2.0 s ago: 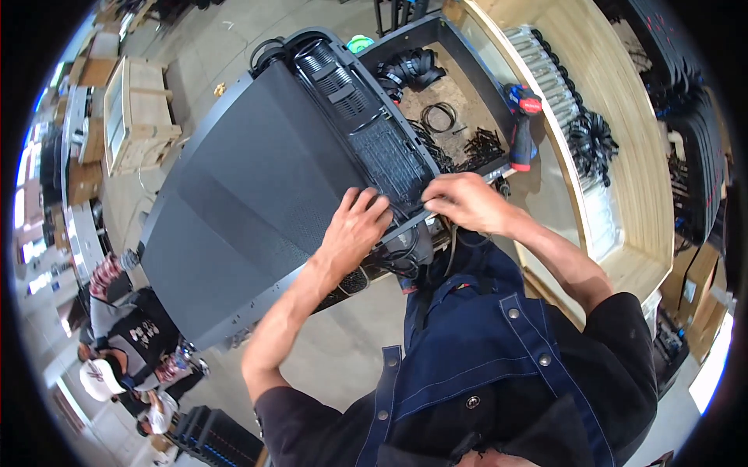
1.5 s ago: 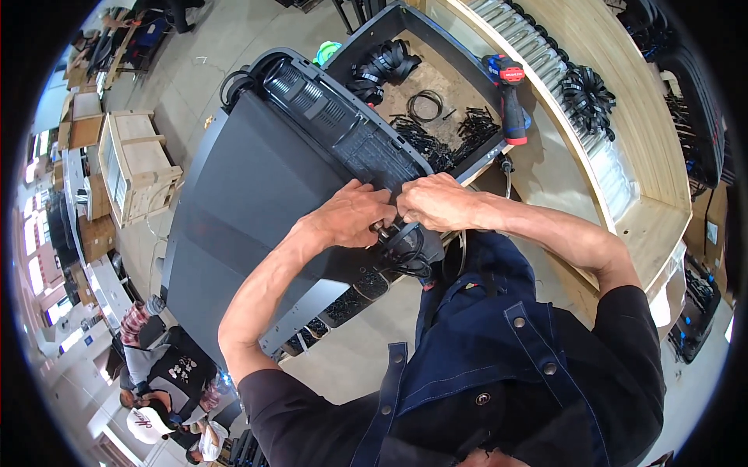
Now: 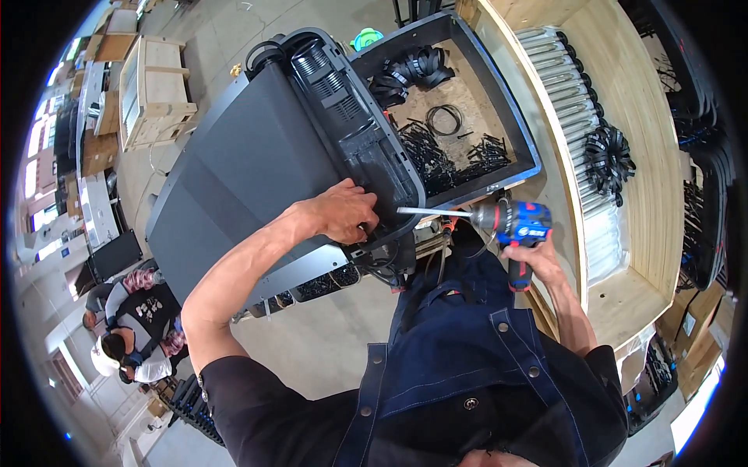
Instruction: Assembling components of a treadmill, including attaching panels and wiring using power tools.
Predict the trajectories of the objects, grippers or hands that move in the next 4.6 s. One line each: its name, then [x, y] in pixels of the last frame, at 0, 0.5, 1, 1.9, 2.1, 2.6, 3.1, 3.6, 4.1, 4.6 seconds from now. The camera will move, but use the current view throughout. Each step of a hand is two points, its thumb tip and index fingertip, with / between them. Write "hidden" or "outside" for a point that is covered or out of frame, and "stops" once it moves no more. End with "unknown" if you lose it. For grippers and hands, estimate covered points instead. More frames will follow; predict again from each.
assembled black treadmill base: [269, 169] [269, 169] [269, 169] [269, 169] [269, 169] [269, 169] [269, 169] [269, 169] [269, 169] [201, 232]
blue and red drill with long bit: [518, 226] [506, 206] [500, 194] [493, 179] [519, 172] [527, 128] [522, 132] stops
left hand: [361, 239]/[362, 234] [358, 238]/[363, 232] [353, 244]/[363, 226] [289, 238]/[269, 227] [288, 245]/[270, 234] [289, 242]/[270, 231] [266, 279]/[250, 265] [227, 294]/[214, 285] [230, 295]/[219, 284] [230, 297]/[220, 285]
right hand: [507, 248]/[511, 222] [496, 241]/[494, 219] [496, 228]/[495, 212] [488, 215]/[479, 194] [507, 202]/[502, 177] [516, 137]/[526, 130] [496, 207]/[513, 189] [339, 238]/[339, 226] [301, 232]/[302, 218] [293, 232]/[291, 224]

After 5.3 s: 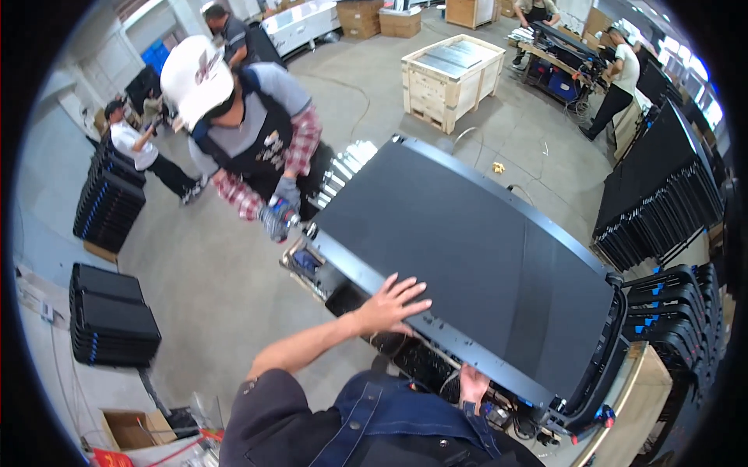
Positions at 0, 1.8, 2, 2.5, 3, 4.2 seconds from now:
assembled black treadmill base: [467, 269] [498, 311] [493, 300] [499, 309] stops
blue and red drill with short bit: [479, 421] [479, 421] [479, 421] [479, 413] [478, 412] [516, 437]
left hand: [411, 332]/[431, 301] [502, 206]/[504, 197] [446, 248]/[451, 235] [396, 313]/[401, 300] [440, 395]/[445, 390] [472, 398]/[477, 391]
right hand: [491, 360]/[488, 352] [448, 395]/[446, 396] [469, 398]/[465, 402] [457, 430]/[480, 425] [465, 420]/[492, 412] [496, 447]/[503, 435]

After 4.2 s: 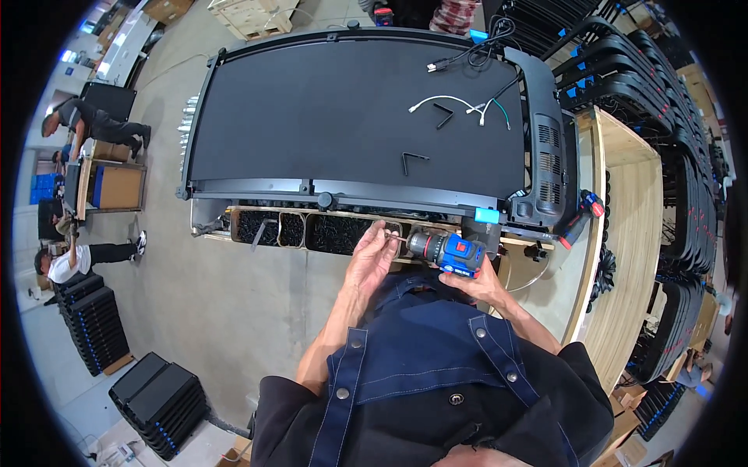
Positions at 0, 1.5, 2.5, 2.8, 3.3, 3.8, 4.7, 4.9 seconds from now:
blue and red drill with short bit: [457, 255] [517, 258] [501, 211] [496, 214] [488, 203] [487, 198] [473, 258] [473, 256]
left hand: [379, 232]/[382, 222] [447, 196]/[446, 191] [451, 188]/[452, 183] [450, 189]/[452, 184] [452, 189]/[456, 183] [386, 253]/[385, 244] [401, 238]/[409, 240] [403, 235]/[411, 238]
right hand: [443, 278]/[445, 259] [498, 273]/[506, 251] [508, 234]/[512, 224] [507, 234]/[505, 218] [506, 219]/[505, 209] [503, 216]/[506, 202] [461, 284]/[463, 258] [461, 283]/[463, 258]

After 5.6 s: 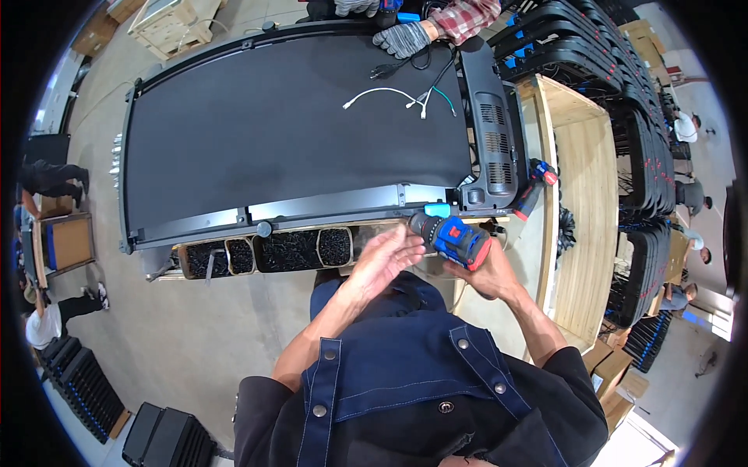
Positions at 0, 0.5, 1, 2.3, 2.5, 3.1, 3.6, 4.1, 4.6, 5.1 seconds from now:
assembled black treadmill base: [310, 128] [310, 128] [310, 128] [310, 128] [310, 128] [306, 130] [293, 127] [279, 125] [176, 207] [97, 249]
blue and red drill with short bit: [457, 241] [451, 219] [452, 208] [396, 237] [386, 240] [395, 238] [395, 238] hidden hidden hidden
left hand: [398, 225]/[411, 233] [408, 216]/[421, 224] [402, 232]/[412, 234] [269, 236]/[263, 225] [248, 239]/[248, 221] [288, 238]/[264, 220] [288, 227]/[275, 220] [281, 226]/[263, 226] [96, 307]/[90, 283] unknown
right hand: [447, 268]/[452, 246] [456, 241]/[456, 216] [464, 222]/[453, 204] [389, 258]/[410, 237] [383, 259]/[399, 239] [362, 189]/[347, 180] [369, 188]/[353, 178] [369, 186]/[350, 175] [225, 167]/[210, 172] [110, 251]/[111, 253]

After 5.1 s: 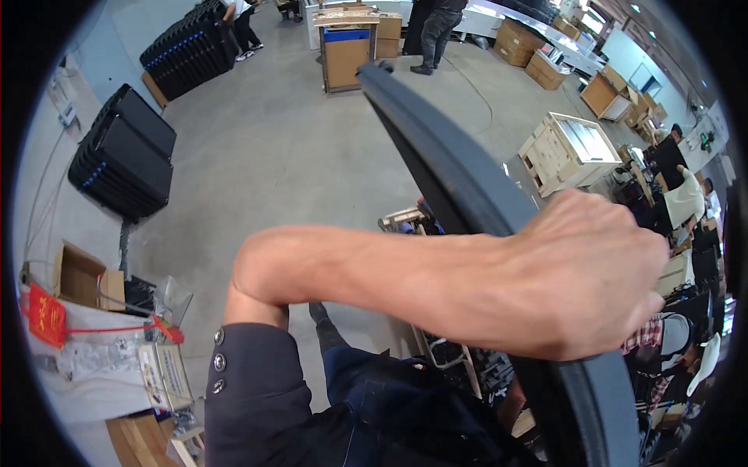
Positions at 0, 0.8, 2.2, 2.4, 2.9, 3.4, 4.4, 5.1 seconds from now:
assembled black treadmill base: [514, 245] [375, 148] [368, 69] [366, 68] [351, 45] [350, 55] stops
left hand: [628, 308]/[593, 291] [261, 60]/[261, 71] [320, 72]/[322, 75] [317, 71]/[318, 75] [311, 49]/[316, 54] [313, 106]/[309, 110] [374, 275]/[368, 278] [480, 347]/[477, 348]
right hand: [526, 281]/[512, 269] [379, 68]/[373, 68] [400, 37]/[393, 39] [397, 36]/[391, 38] [352, 86]/[353, 93] [314, 138]/[310, 143] [267, 301]/[269, 300] [358, 427]/[354, 424]

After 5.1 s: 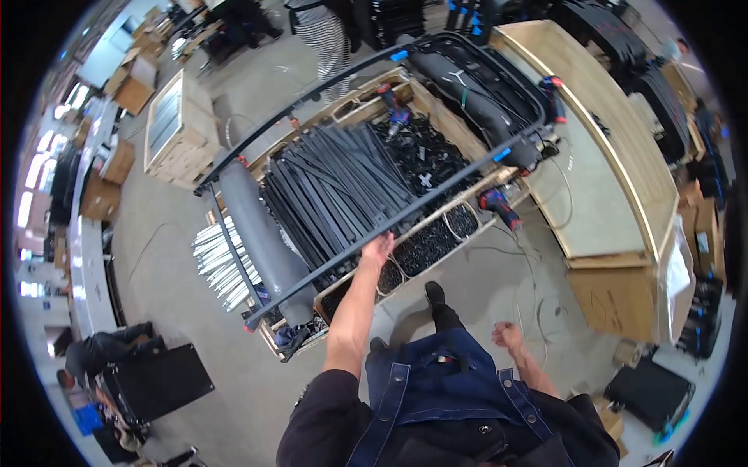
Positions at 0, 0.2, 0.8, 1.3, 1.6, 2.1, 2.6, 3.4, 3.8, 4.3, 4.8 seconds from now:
long dark gray bar: hidden hidden [437, 260] [460, 291] [474, 268] [473, 172] [348, 166] [360, 182] [370, 196] hidden hidden
running board with black belt: hidden hidden hidden outside outside outside [331, 160] [343, 156] [340, 155] [345, 171] [345, 175]
left hand: [379, 228]/[382, 227] [371, 233]/[372, 233] [424, 285]/[425, 283] [376, 275]/[381, 277] [376, 237]/[381, 230] [376, 205]/[353, 184] [364, 235]/[360, 224] [235, 213]/[255, 191] [253, 225]/[263, 224] [296, 273]/[305, 275] [311, 285]/[320, 290]
right hand: [494, 326]/[493, 328] [474, 277]/[472, 278] [454, 278]/[457, 281] [508, 301]/[508, 306] [521, 303]/[516, 307] [525, 262]/[513, 254] [357, 180]/[357, 164] [363, 192]/[359, 172] [502, 73]/[491, 79] [505, 107]/[511, 118] [507, 128]/[513, 131]

